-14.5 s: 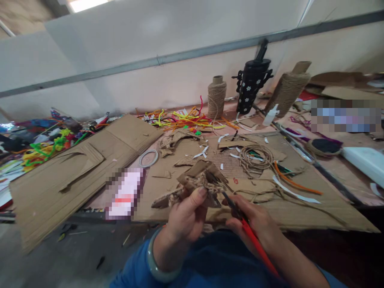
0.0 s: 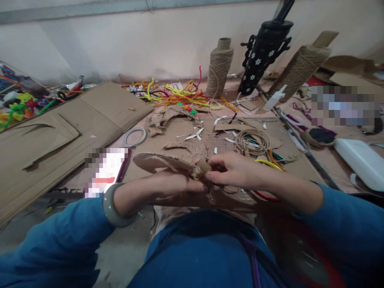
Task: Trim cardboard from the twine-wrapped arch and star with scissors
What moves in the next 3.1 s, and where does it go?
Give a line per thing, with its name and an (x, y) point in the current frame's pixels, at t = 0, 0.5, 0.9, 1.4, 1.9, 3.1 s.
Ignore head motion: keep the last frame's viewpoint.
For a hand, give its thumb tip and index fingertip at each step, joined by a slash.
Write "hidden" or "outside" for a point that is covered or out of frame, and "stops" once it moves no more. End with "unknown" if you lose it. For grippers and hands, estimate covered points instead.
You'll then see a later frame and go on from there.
twine-wrapped cardboard arch with star: (183, 167) (202, 182) (210, 175) (202, 172) (199, 173) (198, 172)
left hand: (204, 186)/(208, 184) (213, 212)/(215, 208) (187, 169)/(201, 177) (205, 207)/(203, 193) (206, 201)/(193, 203) (205, 184)/(207, 180)
right hand: (207, 177)/(215, 179) (210, 202)/(218, 207) (218, 181)/(220, 191) (209, 179)/(214, 187) (207, 179)/(207, 187) (204, 184)/(202, 188)

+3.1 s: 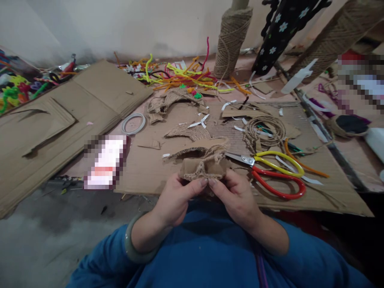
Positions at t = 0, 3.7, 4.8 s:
scissors with red and yellow handles: (262, 166) (288, 193) (290, 205)
right hand: (207, 178)/(206, 182) (290, 215)/(259, 187) (278, 209)/(262, 202)

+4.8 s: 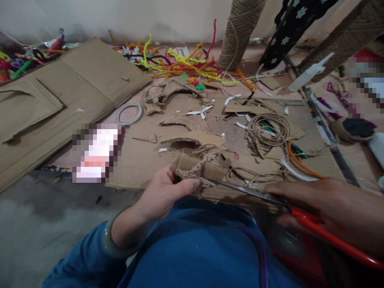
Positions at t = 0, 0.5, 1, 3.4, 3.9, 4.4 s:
scissors with red and yellow handles: (291, 210) (287, 215) hidden hidden hidden (272, 203)
twine-wrapped cardboard arch with star: (197, 162) (199, 163) (199, 164) (190, 162) (189, 165) (189, 166)
left hand: (202, 179)/(204, 173) (202, 180)/(203, 170) (202, 181)/(204, 170) (190, 176)/(192, 163) (190, 182)/(194, 168) (190, 184)/(193, 168)

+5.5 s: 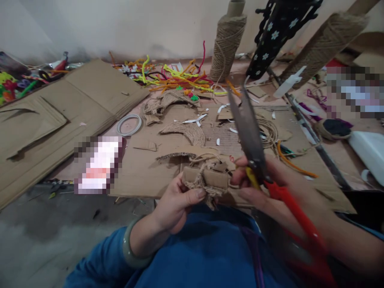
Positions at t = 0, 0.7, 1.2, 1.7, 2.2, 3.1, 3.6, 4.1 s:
scissors with red and yellow handles: (264, 176) (237, 186) (250, 183) (251, 181) (278, 211) (293, 225) hidden hidden
twine-wrapped cardboard arch with star: (203, 174) (201, 176) (206, 178) (206, 179) (201, 177) (206, 186) (207, 184) (206, 182)
left hand: (210, 191)/(210, 175) (215, 198)/(207, 187) (212, 198)/(212, 190) (213, 208)/(214, 200) (199, 198)/(202, 186) (210, 213)/(206, 207) (209, 205)/(205, 199) (208, 202)/(210, 192)
right hand: (236, 188)/(234, 167) (225, 191)/(213, 173) (233, 184)/(223, 172) (228, 186)/(221, 176) (266, 205)/(250, 199) (292, 215)/(257, 214) unknown

